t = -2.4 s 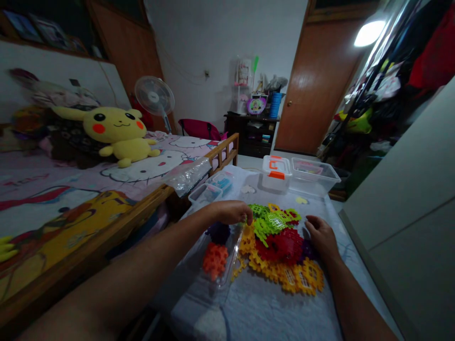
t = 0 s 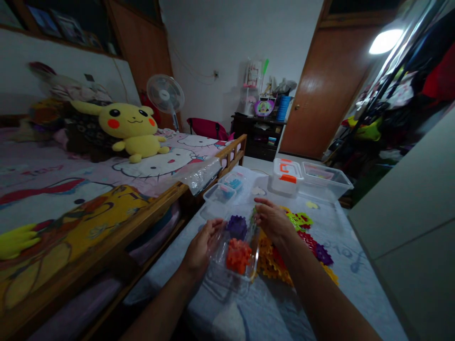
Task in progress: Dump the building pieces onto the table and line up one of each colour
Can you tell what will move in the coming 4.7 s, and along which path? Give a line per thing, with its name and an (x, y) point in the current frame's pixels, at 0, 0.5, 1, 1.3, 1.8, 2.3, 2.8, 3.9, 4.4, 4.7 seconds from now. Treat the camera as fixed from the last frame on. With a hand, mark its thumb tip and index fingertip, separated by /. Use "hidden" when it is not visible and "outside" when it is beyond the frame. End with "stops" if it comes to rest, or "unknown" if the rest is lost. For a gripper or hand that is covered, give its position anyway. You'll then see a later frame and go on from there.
clear plastic clamshell box: (238, 246) (251, 241) (255, 239) (275, 235) (276, 230) (291, 230) (288, 213) (293, 233) (299, 241) (300, 243)
orange building pieces: (238, 256) (238, 256) (243, 251) (265, 243) (259, 222) (270, 221) (271, 220) (251, 206) stops
purple building pieces: (237, 226) (237, 228) (237, 222) (253, 210) (259, 204) (275, 214) (276, 213) (272, 216) stops
left hand: (211, 220)/(221, 221) (224, 247)/(225, 239) (225, 243)/(215, 234) (246, 228)/(236, 222) (261, 216)/(252, 208) (273, 230)/(278, 224) (271, 221)/(268, 215) (279, 225)/(268, 214) (285, 225)/(280, 219) (303, 251)/(283, 219)
right hand: (254, 207)/(257, 200) (301, 210)/(301, 198) (330, 232)/(334, 227) (322, 230)/(326, 225) (326, 231)/(329, 227) (327, 231)/(330, 226) (327, 232)/(331, 227) (335, 225)/(334, 220) (326, 223)/(325, 217) (323, 224)/(324, 216)

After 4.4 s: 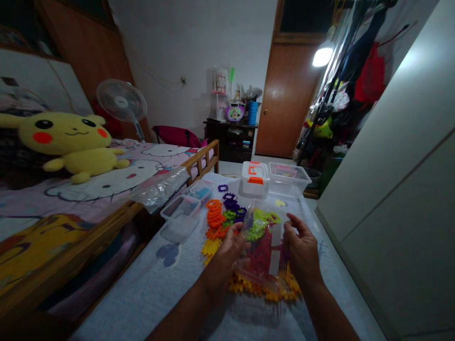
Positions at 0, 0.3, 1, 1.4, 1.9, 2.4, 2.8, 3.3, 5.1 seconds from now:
clear plastic clamshell box: (263, 244) (265, 246) (253, 227) (231, 190) (230, 172) (230, 159) (231, 165) (227, 175) hidden
left hand: (243, 233)/(243, 225) (260, 257)/(247, 225) (232, 231)/(230, 219) (220, 199)/(216, 196) (216, 185)/(217, 180) (235, 188)/(235, 182) (232, 194)/(232, 190) (237, 203)/(235, 201) (232, 209)/(232, 204)
right hand: (284, 222)/(286, 214) (282, 223)/(285, 214) (274, 204)/(276, 202) (254, 199)/(253, 202) (236, 181)/(244, 183) (233, 166)/(238, 169) (234, 173)/(240, 175) (231, 179)/(237, 182) unknown

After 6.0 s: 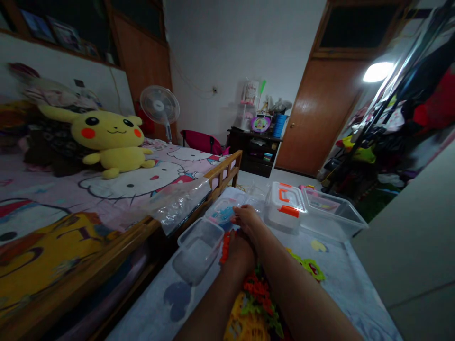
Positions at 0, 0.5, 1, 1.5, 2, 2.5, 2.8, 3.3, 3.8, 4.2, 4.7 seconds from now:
small clear box with pink latches: (223, 216) (253, 218) (324, 281) (313, 292) (294, 293) (305, 321) (300, 309) (295, 306) (297, 309) (297, 307) (292, 306)
small clear lid with handle: (223, 211) (254, 211) (329, 275) (316, 286) (296, 288) (307, 315) (302, 304) stops
blue building pieces: (225, 217) (254, 215) (325, 277) (316, 288) (300, 292) (309, 319) (303, 311) (295, 312) (299, 318) (300, 317) (307, 320)
left hand: (259, 246)/(260, 229) (236, 258)/(242, 243) (211, 251)/(221, 242) (269, 271)/(267, 254) (287, 293)/(282, 263) (293, 319)/(289, 277) (277, 285)/(271, 256) (265, 275)/(268, 262) (263, 271)/(273, 255) (262, 270)/(273, 260) outside/(281, 265)
right hand: (237, 201)/(236, 203) (266, 210)/(273, 210) (352, 288)/(351, 273) (343, 300)/(337, 276) (332, 297)/(324, 281) (332, 295)/(315, 286) (333, 294)/(317, 292) (338, 299)/(319, 308) (338, 295)/(317, 298) (341, 299)/(330, 286) (292, 335)/(305, 281)

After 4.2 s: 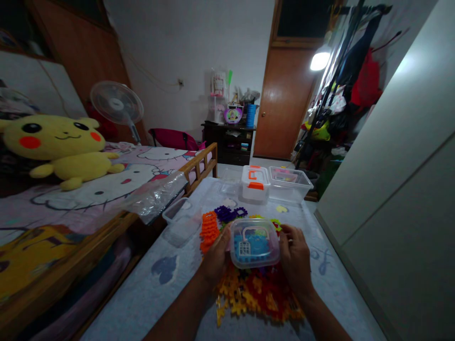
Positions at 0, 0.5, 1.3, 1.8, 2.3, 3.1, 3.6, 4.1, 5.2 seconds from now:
small clear box with pink latches: (255, 245) (249, 244) (239, 245) (238, 238) (247, 224) (228, 225) (243, 230) (260, 240) (248, 241)
small clear lid with handle: (255, 241) (253, 239) (270, 244) (276, 236) (281, 236) (269, 237) (276, 232) (271, 237) (250, 233)
blue building pieces: (252, 247) (255, 245) (242, 249) (234, 243) (247, 248) (258, 268) stops
left hand: (228, 227)/(238, 221) (252, 274)/(243, 222) (237, 249)/(229, 215) (242, 234)/(229, 211) (253, 230)/(238, 199) (220, 224)/(211, 207) (241, 238)/(228, 204) (266, 259)/(249, 209) (234, 230)/(230, 211)
right hand: (282, 231)/(278, 228) (250, 262)/(257, 225) (269, 257)/(267, 221) (266, 248)/(273, 218) (274, 244)/(278, 217) (261, 249)/(269, 220) (274, 256)/(274, 215) (276, 272)/(275, 216) (275, 250)/(285, 214)

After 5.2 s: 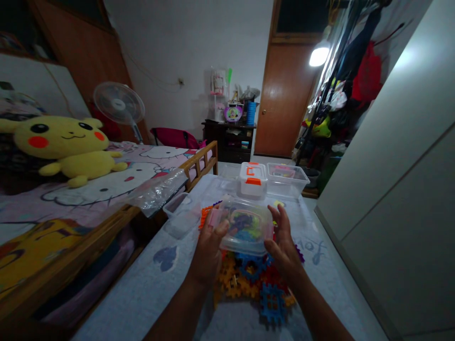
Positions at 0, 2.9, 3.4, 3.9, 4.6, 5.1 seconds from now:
small clear box with pink latches: (242, 230) hidden (210, 178) (209, 177) (210, 174) (214, 172)
small clear lid with handle: (243, 224) hidden (210, 174) (210, 174) (211, 170) (214, 169)
right hand: (267, 238)/(278, 206) (274, 210)/(273, 205) (264, 212)/(263, 209) stops

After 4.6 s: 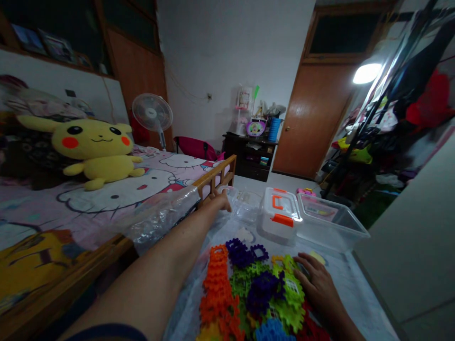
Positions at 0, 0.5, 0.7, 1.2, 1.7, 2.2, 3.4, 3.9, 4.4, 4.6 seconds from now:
orange building pieces: (218, 283) (218, 283) (218, 283) (218, 283) (218, 283) (218, 283) outside outside stops
purple building pieces: (245, 254) (245, 254) (245, 254) (245, 254) (245, 254) (245, 254) (256, 277) (232, 284) stops
blue building pieces: (272, 332) (272, 332) (272, 332) (272, 332) (272, 332) (272, 332) (272, 332) outside outside outside
small empty clear tub: hidden hidden hidden (184, 246) (186, 244) (210, 214) stops
pile of yellow, red and green building pieces: (269, 301) (269, 301) (269, 301) (269, 301) (269, 301) (269, 301) (268, 339) outside outside outside
left hand: (232, 214)/(226, 190) (232, 208)/(230, 190) (231, 212)/(233, 190) (201, 276)/(214, 249) (184, 265)/(194, 266) (212, 222)/(215, 225) (255, 304)/(250, 267) outside outside/(227, 301) outside/(221, 302)
right hand: (296, 269)/(293, 260) (296, 269)/(292, 261) (296, 268)/(292, 260) (297, 266)/(292, 259) (295, 263)/(292, 259) (295, 263)/(292, 261) (283, 267)/(277, 271) (255, 302)/(251, 276) outside/(313, 310) outside

